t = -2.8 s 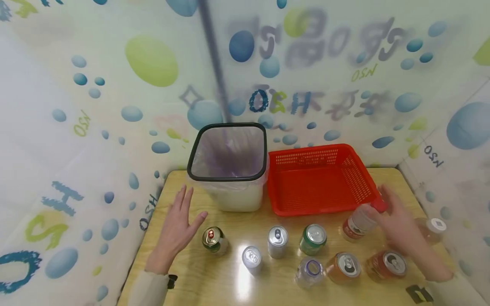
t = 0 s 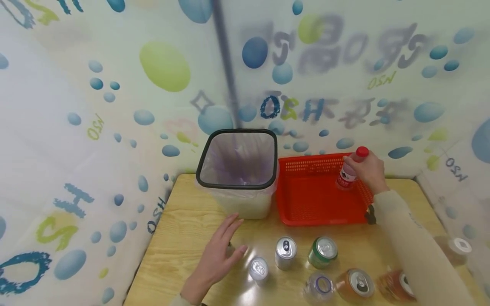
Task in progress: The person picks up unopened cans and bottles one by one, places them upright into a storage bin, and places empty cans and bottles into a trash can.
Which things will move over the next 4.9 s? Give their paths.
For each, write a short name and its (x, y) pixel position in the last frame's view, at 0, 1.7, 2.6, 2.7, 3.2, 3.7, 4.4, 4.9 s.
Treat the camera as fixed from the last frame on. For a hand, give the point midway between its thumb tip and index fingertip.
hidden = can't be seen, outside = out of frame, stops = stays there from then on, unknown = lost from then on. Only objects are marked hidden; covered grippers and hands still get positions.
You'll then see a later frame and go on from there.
water bottle with red cap: (351, 169) (363, 175) stops
white trash can with black rim: (240, 173) (240, 173) (237, 172) (235, 172) (230, 172) stops
left hand: (241, 233) (296, 213) (299, 204) stops
right hand: (347, 158) (395, 210) (393, 195) (393, 195) (389, 196) (380, 212) (384, 235) (458, 234)

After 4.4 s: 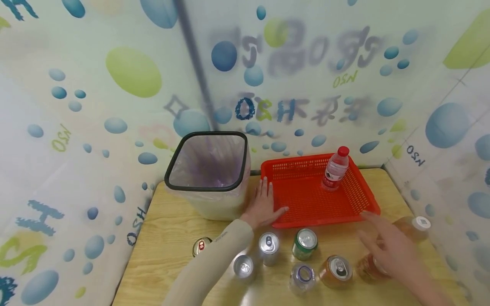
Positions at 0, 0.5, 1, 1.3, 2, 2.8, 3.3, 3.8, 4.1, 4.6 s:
amber tea bottle with white cap: (407, 231) (407, 231) (402, 233) (406, 220) (415, 191) (351, 183) (343, 191) stops
right hand: (355, 223) (419, 216) (406, 223) unknown

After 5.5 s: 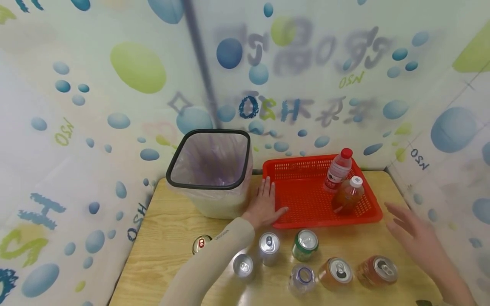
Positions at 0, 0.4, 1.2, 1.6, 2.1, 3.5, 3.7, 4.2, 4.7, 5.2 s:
red and yellow can: (377, 271) (377, 271) (377, 270) (377, 269) (380, 267) (363, 216) (342, 205) (283, 173) (230, 153) (225, 158)
right hand: (382, 212) (385, 241) (368, 257) (365, 259) (369, 257) (352, 210) (333, 199) (276, 167) (222, 146) (213, 152)

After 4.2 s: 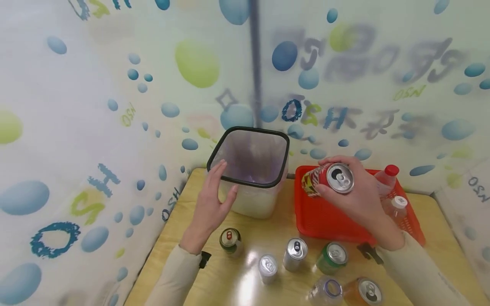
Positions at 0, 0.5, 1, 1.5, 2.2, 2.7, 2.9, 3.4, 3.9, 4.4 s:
red and yellow can: (328, 179) (273, 153) (264, 157) (251, 179) hidden hidden hidden hidden hidden hidden
left hand: (228, 175) (212, 183) (206, 184) (203, 184) (198, 147) (213, 145) (218, 147) (221, 150) (223, 153) unknown
right hand: (319, 173) (265, 145) (254, 150) (256, 151) (311, 156) (362, 179) (379, 186) (395, 208) (374, 248) (358, 283)

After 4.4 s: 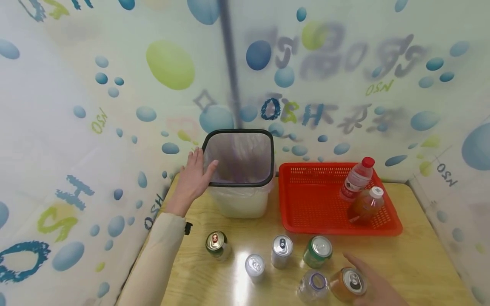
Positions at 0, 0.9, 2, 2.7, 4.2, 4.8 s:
orange can: (348, 284) (349, 280) (376, 242) (330, 197) (253, 156) (247, 180)
right hand: (340, 274) (337, 275) (367, 236) (328, 193) (243, 152) (238, 157)

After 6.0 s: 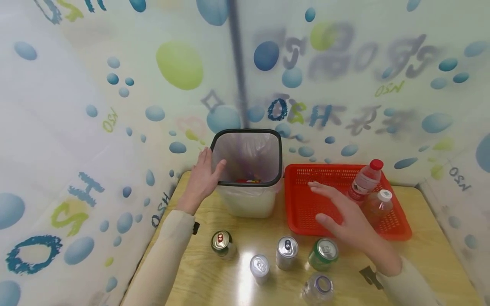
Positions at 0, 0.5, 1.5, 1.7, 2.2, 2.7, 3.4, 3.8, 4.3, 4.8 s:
clear bottle with purple neck ring: (318, 288) (318, 288) (318, 288) (318, 288) (319, 286) (324, 276) (331, 239) (330, 214) (320, 178) (304, 162)
right hand: (307, 202) (321, 237) (303, 281) (303, 282) (305, 283) (311, 272) (324, 236) (324, 209) (317, 171) (300, 154)

